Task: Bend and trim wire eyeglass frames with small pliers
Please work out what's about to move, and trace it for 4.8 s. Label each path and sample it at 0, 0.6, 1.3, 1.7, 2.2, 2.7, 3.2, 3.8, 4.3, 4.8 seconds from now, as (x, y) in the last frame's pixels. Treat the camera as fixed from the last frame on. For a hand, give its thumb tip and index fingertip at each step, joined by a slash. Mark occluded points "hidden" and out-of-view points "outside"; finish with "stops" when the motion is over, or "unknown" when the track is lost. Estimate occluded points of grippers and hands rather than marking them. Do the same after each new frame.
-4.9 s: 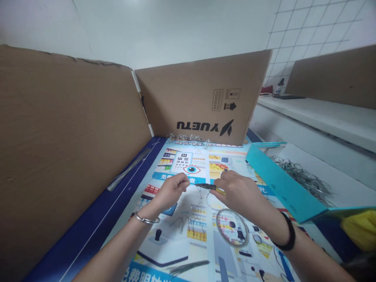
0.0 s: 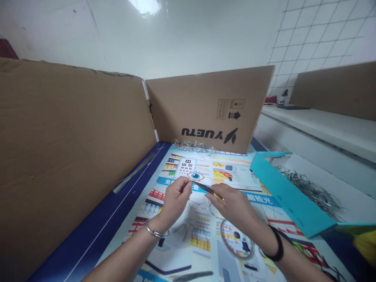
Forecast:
right hand: (209, 194)/(210, 194) (211, 195)/(214, 194) (213, 199)/(216, 195) (215, 193)/(220, 190) (215, 195)/(220, 193) (216, 196)/(220, 194) (216, 198)/(219, 196) (217, 196)/(220, 193) (215, 199)/(219, 196) (218, 194)/(222, 190)

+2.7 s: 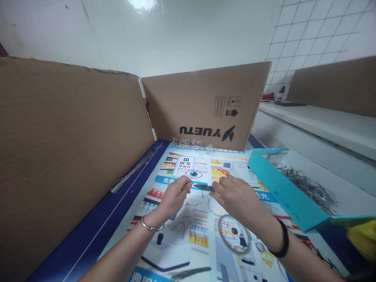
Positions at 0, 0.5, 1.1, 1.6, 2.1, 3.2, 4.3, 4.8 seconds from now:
yellow-handled needle-nose pliers: (211, 189) (211, 191) (213, 188) (212, 191) (215, 188) (194, 210) (191, 209) (198, 213)
thin bent wire frame piece: (193, 186) (193, 188) (195, 185) (193, 188) (194, 185) (184, 176) (188, 179) (198, 185)
left hand: (190, 183)/(191, 191) (191, 184)/(190, 190) (190, 187)/(193, 187) (189, 188)/(192, 188) (188, 187)/(192, 185) (184, 179)/(185, 178) (187, 180)/(185, 182) (196, 186)/(192, 187)
right hand: (213, 193)/(217, 191) (213, 195)/(216, 194) (214, 193)/(218, 190) (212, 196)/(216, 193) (215, 192)/(219, 188) (191, 218)/(197, 211) (195, 214)/(198, 213) (205, 190)/(203, 186)

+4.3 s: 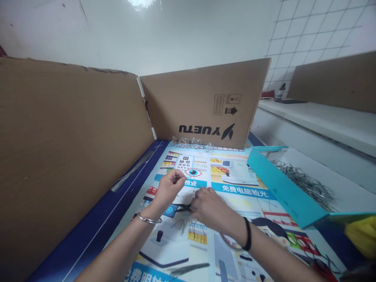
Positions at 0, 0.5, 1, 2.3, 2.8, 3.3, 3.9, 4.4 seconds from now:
thin bent wire frame piece: (187, 177) (196, 183) (199, 190) (200, 192) stops
left hand: (186, 178)/(183, 180) (194, 184)/(190, 186) (199, 189)/(197, 190) (198, 192)/(198, 192) (194, 195)/(198, 198) stops
right hand: (193, 212)/(197, 210) (203, 188)/(201, 184) (203, 190)/(202, 193) (204, 193)/(203, 197) (202, 194)/(202, 197) (203, 194)/(203, 198) stops

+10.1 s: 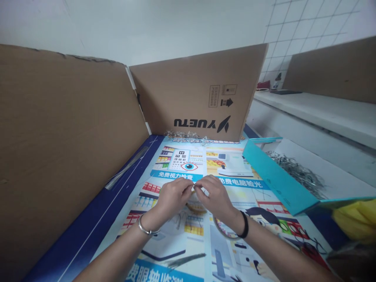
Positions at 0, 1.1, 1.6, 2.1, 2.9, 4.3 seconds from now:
yellow-handled needle-nose pliers: (190, 205) (190, 205) (190, 205) (190, 205) (190, 205) (164, 200)
thin bent wire frame piece: (194, 186) (195, 189) (194, 189) (195, 189) (183, 174) (173, 169)
left hand: (189, 187)/(194, 188) (188, 189)/(193, 195) (188, 189)/(192, 197) (190, 190)/(191, 198) (179, 176)/(181, 179) (170, 172)/(172, 173)
right hand: (198, 187)/(196, 189) (195, 191)/(198, 195) (196, 191)/(197, 194) (195, 192)/(198, 194) (211, 185)/(210, 190) (189, 201)/(187, 196)

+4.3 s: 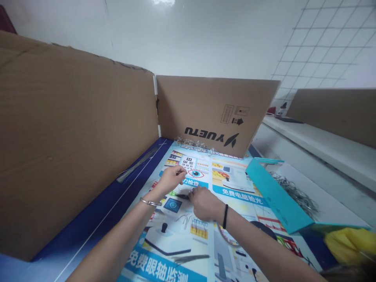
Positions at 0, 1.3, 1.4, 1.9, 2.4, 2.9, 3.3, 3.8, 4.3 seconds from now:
yellow-handled needle-nose pliers: (189, 197) (210, 193) (213, 194) stops
thin bent wire frame piece: (187, 172) (193, 176) (195, 178) (199, 183) (200, 184) (199, 184) (198, 184) (199, 185) (196, 186)
left hand: (185, 174)/(186, 176) (190, 175)/(192, 176) (192, 178)/(195, 178) (197, 182)/(198, 183) (197, 182)/(198, 185) (197, 183)/(198, 186) (195, 183)/(197, 184) (193, 184)/(197, 185) (190, 184)/(193, 187)
right hand: (196, 205)/(193, 200) (209, 196)/(208, 202) (208, 197)/(208, 205) (208, 197)/(208, 205) (208, 197)/(209, 204) (207, 196)/(209, 205) (207, 197)/(208, 201) (209, 198)/(212, 199) (209, 198)/(212, 199)

